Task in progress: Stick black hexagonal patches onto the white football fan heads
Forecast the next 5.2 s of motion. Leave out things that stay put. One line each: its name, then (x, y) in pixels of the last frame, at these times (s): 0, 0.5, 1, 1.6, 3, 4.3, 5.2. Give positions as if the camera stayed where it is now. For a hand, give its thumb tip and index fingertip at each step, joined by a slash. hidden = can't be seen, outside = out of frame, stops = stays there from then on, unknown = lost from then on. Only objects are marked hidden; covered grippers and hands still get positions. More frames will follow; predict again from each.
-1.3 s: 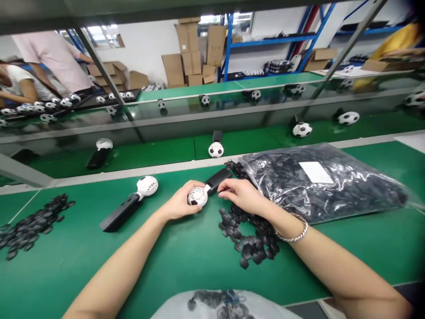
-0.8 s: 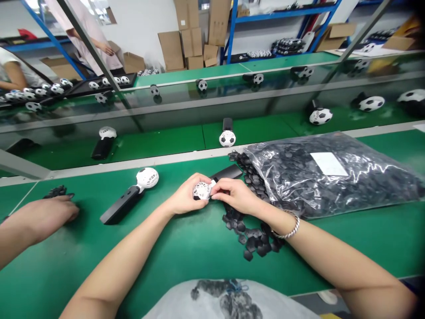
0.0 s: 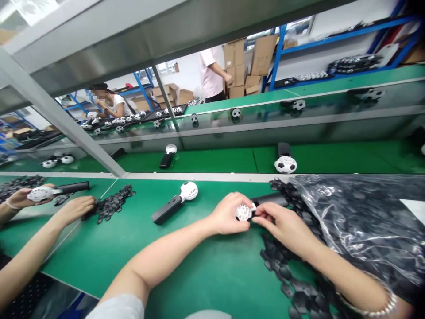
white football fan with black handle: (254, 209) (218, 150) (230, 151) stops
white football fan with black handle: (169, 155) (169, 155) (193, 140) (261, 206) (256, 205) (250, 205) (250, 205)
left hand: (247, 219)/(252, 204) (220, 153)/(215, 147) (190, 153)/(187, 148) (240, 222)/(244, 194) (255, 218)/(251, 196) (240, 218)/(254, 197) (256, 224)/(254, 198)
right hand: (257, 217)/(260, 217) (297, 213)/(289, 214) (303, 213)/(296, 216) (276, 214)/(274, 217) (258, 216)/(261, 207) (264, 219)/(258, 217) (257, 219)/(262, 222)

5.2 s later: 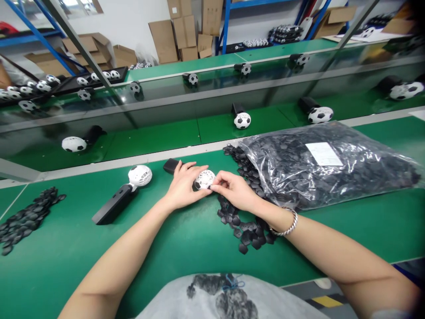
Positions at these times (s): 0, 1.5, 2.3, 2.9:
left hand: (212, 192)/(209, 168) (206, 199)/(214, 180) (210, 198)/(210, 176) (210, 197)/(211, 176)
right hand: (212, 187)/(216, 189) (235, 177)/(231, 178) (211, 192)/(215, 193) (211, 191)/(214, 192)

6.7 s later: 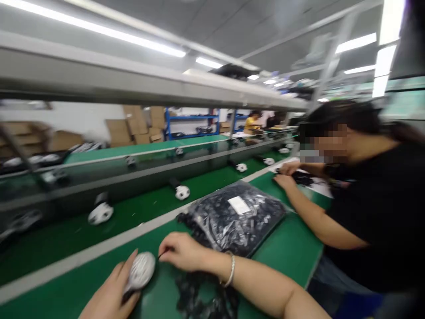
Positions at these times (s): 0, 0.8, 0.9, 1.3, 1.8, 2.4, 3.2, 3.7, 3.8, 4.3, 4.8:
white football fan with black handle: (139, 274) (139, 277) (139, 277) (140, 277) (141, 276) (132, 281) (134, 280) (133, 279) (134, 278) (133, 278) (135, 288)
left hand: (133, 291)/(139, 254) (146, 294)/(148, 254) (147, 294)/(148, 254) (151, 293)/(150, 254) (151, 292)/(151, 258) (123, 295)/(151, 257) (145, 300)/(151, 255) (156, 294)/(150, 255) (158, 292)/(149, 255) (154, 287)/(149, 257) (155, 307)/(154, 262)
right hand: (160, 263)/(160, 262) (157, 271)/(157, 272) (155, 277)/(155, 277) (151, 286)/(154, 284) (153, 279)/(156, 266) (196, 234)/(194, 238) (161, 267)/(157, 271) (160, 270)/(158, 272) (159, 275)/(158, 277) (154, 279)/(159, 277) (179, 289)/(176, 281)

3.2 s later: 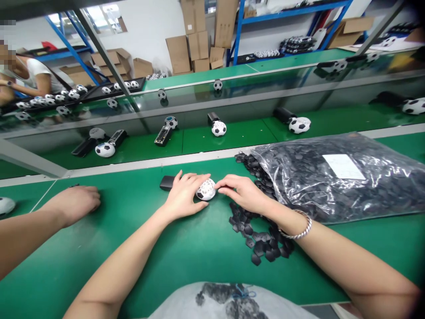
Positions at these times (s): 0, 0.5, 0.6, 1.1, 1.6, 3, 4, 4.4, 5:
left hand: (205, 203)/(211, 177) (214, 204)/(210, 176) (215, 203)/(209, 176) (212, 199)/(209, 178) (213, 211)/(213, 183) (209, 211)/(216, 189) (212, 205)/(216, 190) (211, 205)/(216, 190) (206, 208)/(212, 188)
right hand: (220, 189)/(216, 190) (219, 191)/(217, 191) (217, 193)/(216, 194) (213, 194)/(216, 194) (232, 209)/(230, 203) (216, 201)/(212, 202) (213, 202)/(214, 200) (212, 201)/(216, 200) (236, 209)/(235, 210)

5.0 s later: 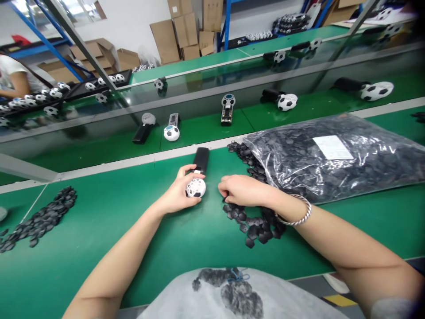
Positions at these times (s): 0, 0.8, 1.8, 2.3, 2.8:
right hand: (230, 197)/(228, 199) (213, 184)/(207, 185) (209, 188)/(207, 189) (210, 189)/(206, 190) (206, 189)/(207, 190)

